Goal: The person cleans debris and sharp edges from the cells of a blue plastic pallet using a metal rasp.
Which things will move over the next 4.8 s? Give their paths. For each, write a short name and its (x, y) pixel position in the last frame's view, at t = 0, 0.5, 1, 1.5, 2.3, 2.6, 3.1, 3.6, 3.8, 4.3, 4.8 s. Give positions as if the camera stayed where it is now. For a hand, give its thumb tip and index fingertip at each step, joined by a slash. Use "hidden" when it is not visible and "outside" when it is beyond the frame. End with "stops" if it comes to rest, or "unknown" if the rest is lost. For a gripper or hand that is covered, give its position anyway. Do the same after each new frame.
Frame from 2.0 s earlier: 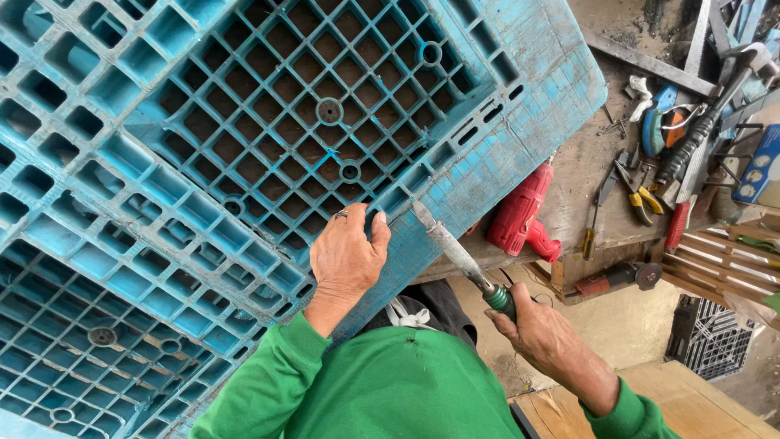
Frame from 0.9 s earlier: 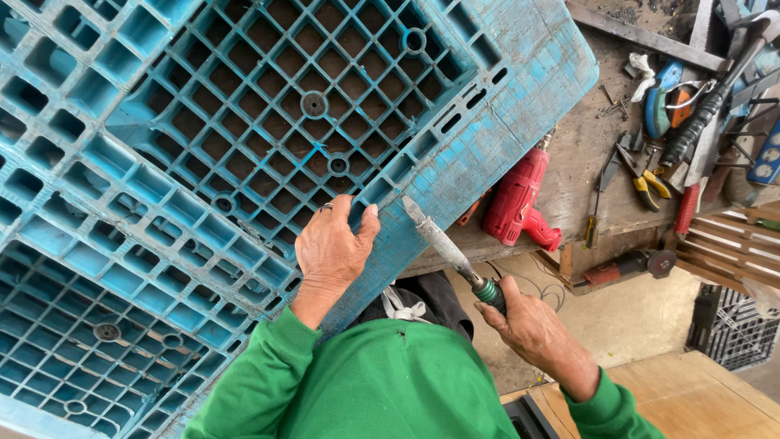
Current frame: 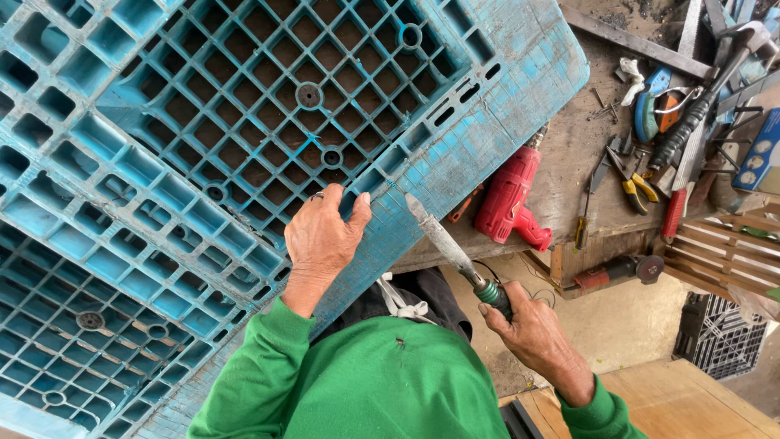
green-handled metal rasp-like tool: (472, 276) (469, 271) (476, 262) (483, 271) (466, 272) (467, 273) (472, 272) (466, 274) (461, 274) (461, 275) (457, 269)
left hand: (368, 199)/(341, 208) (369, 199)/(341, 206) (374, 212)/(341, 206) (374, 212)/(346, 211) (371, 205)/(345, 208) (370, 204)/(346, 207) (367, 198)/(344, 206) (361, 194)/(341, 192) stops
right hand: (485, 307)/(502, 299) (480, 300)/(505, 292) (493, 293)/(514, 280) (500, 311)/(508, 283) (487, 311)/(481, 280) (485, 310)/(481, 270) (489, 312)/(487, 265) (485, 316)/(494, 266) (472, 317)/(485, 268) (472, 314)/(476, 271) (469, 308)/(477, 261)

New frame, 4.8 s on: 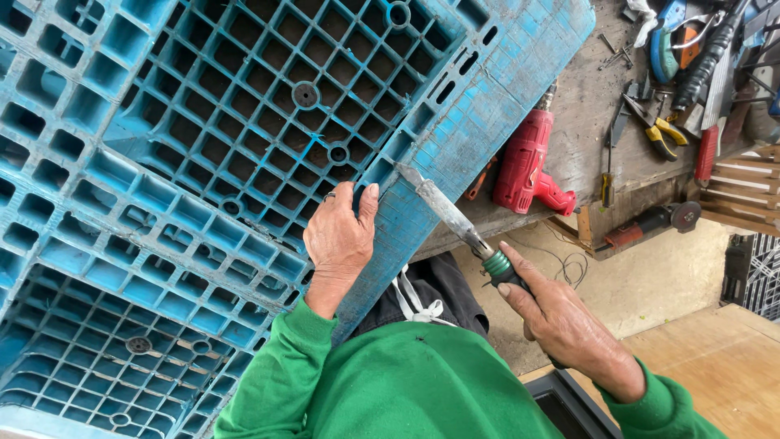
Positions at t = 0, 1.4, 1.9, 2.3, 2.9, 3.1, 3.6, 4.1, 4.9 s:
green-handled metal rasp-like tool: (483, 250) (475, 270) (484, 260) (482, 253) (489, 254) (486, 263) (561, 211) (554, 221) (519, 224)
left hand: (375, 187)/(352, 191) (370, 174)/(364, 187) (373, 177)/(363, 190) (371, 179)/(362, 194) (377, 173)/(366, 190) (372, 171)/(363, 189) (398, 125)/(395, 124) (448, 88)/(422, 107) (386, 166)/(380, 172)
right hand: (502, 287)/(501, 239) (494, 311)/(494, 267) (497, 299)/(501, 250) (498, 290)/(496, 248) (508, 292)/(502, 247) (509, 299)/(504, 257) (559, 275)/(554, 238) (564, 262)/(555, 243) (543, 255)/(542, 220)

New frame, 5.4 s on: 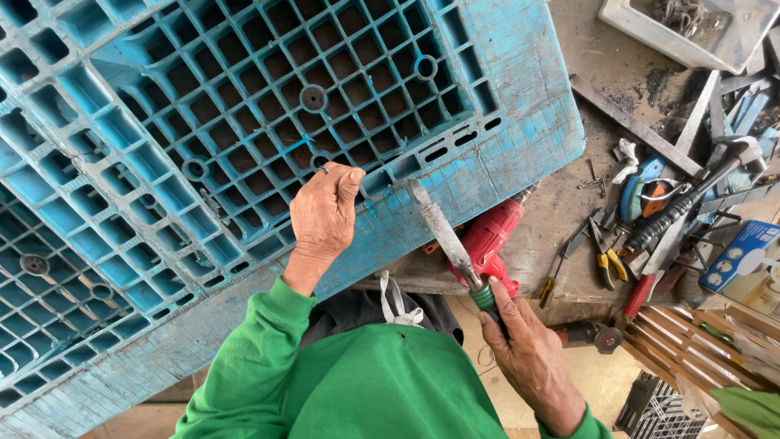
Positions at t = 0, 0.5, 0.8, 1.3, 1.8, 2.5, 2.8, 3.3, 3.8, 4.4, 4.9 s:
green-handled metal rasp-like tool: (472, 278) (469, 275) (472, 275) (472, 272) (473, 267) (472, 267) (471, 272) (478, 281) (472, 283) (459, 283) (452, 287)
left hand: (361, 172)/(357, 180) (396, 161)/(389, 170) (402, 151)/(395, 158) (404, 147)/(396, 161) (402, 142)/(398, 154) (402, 143)/(395, 157) (369, 147)/(370, 150) (408, 261)/(363, 170) (412, 259)/(362, 169) (405, 254)/(359, 166) (404, 251)/(355, 165)
right hand: (483, 320)/(497, 277) (480, 319)/(494, 269) (481, 313)/(494, 274) (481, 312)/(494, 267) (483, 306)/(494, 262) (480, 303)/(495, 256) (481, 307)/(494, 263) (488, 317)/(498, 277) (479, 318)/(494, 276) (463, 318)/(477, 282) (453, 322)/(470, 287)

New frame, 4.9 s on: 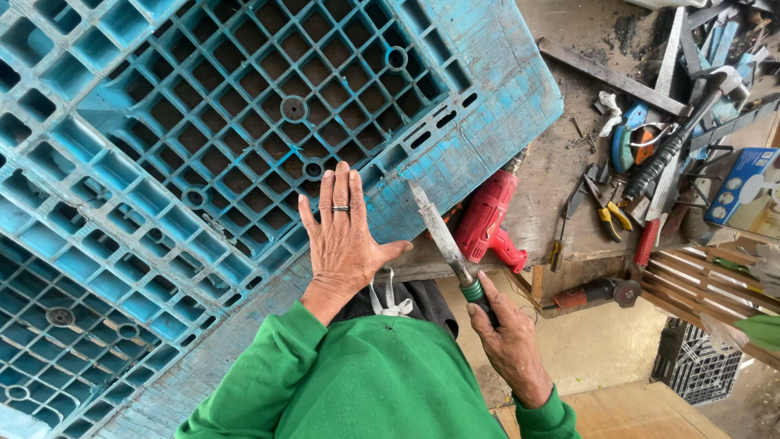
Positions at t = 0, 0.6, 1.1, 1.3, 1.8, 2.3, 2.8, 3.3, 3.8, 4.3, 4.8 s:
green-handled metal rasp-like tool: (463, 274) (460, 269) (464, 271) (453, 269) (446, 255) (455, 253) (454, 260) (449, 249) (468, 249) (544, 173) (554, 158)
left hand: (411, 248)/(350, 173) (400, 231)/(352, 165) (359, 142)/(346, 165) (358, 140)/(345, 164) (358, 141)/(346, 164) (359, 141)/(348, 166) (360, 142)/(349, 166) (359, 142)/(348, 166) (357, 148)/(346, 167) (348, 210)/(332, 192) (354, 211)/(342, 199)
right hand: (470, 308)/(481, 271) (468, 301)/(476, 263) (465, 311)/(463, 298) (462, 311)/(466, 274) (457, 294)/(460, 254) (469, 296)/(472, 246) (473, 295)/(466, 264) (458, 290)/(466, 248) (486, 287)/(488, 249) (589, 187)/(562, 156) (600, 170)/(560, 133)

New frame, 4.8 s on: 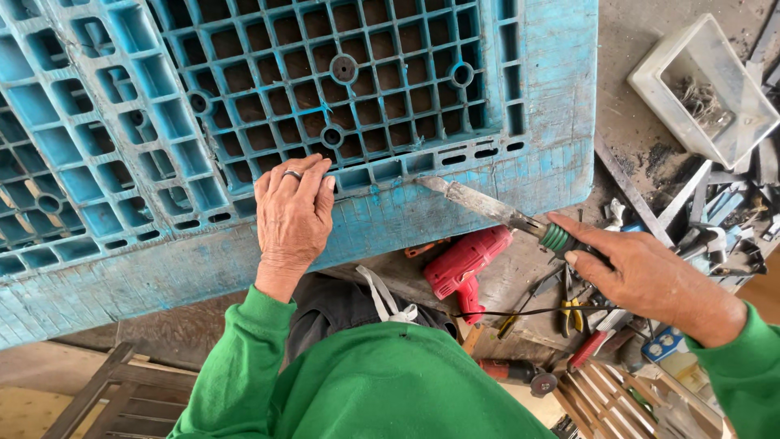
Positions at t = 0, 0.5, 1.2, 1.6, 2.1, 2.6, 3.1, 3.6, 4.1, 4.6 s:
green-handled metal rasp-like tool: (534, 228) (524, 231) (521, 240) (517, 242) (470, 251) (454, 247) (437, 267) (344, 301) (293, 304) (275, 308)
left hand: (331, 179)/(325, 162) (330, 180)/(324, 166) (328, 176)/(322, 163) (332, 176)/(323, 159) (323, 175)/(316, 166) (316, 170)/(311, 164) (227, 166)/(228, 147) (175, 208)/(177, 186) (176, 191)/(180, 173) (177, 189)/(179, 171)
right hand: (567, 259)/(550, 210) (559, 263)/(541, 221) (588, 302)/(541, 241) (580, 301)/(536, 241) (480, 302)/(490, 256) (467, 295)/(467, 255) (428, 320)/(427, 305) (328, 350)/(350, 315) (286, 352)/(312, 318) (264, 355)/(298, 314)

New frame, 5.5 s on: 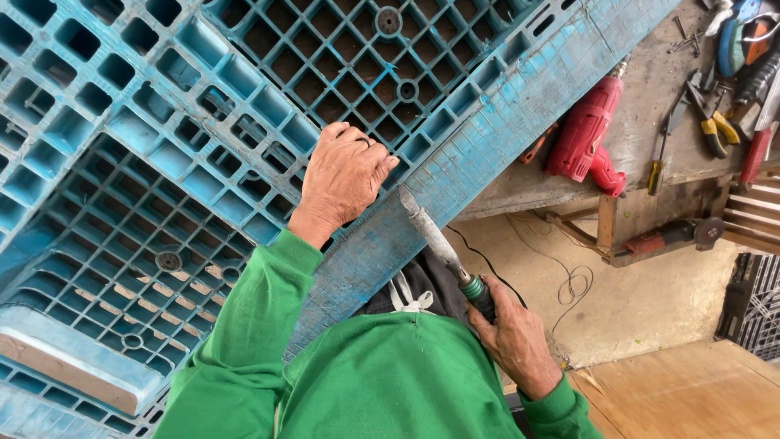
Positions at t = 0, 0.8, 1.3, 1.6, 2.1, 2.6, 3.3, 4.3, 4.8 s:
green-handled metal rasp-like tool: (462, 274) (497, 278) (492, 242) (496, 218) (498, 232) (497, 238) (497, 255) (469, 269) (469, 275)
left hand: (398, 160)/(377, 166) (376, 142)/(382, 118) (370, 144)/(382, 120) (367, 144)/(383, 118) (368, 145)/(385, 118) (364, 147)/(384, 119) (368, 142)/(383, 119) stops
right hand: (469, 309)/(483, 276) (515, 327)/(524, 278) (532, 288)/(535, 242) (544, 255)/(548, 216) (537, 276)/(536, 225) (535, 284)/(537, 236) (521, 295)/(519, 258) (493, 304)/(478, 292) (492, 308)/(479, 297)

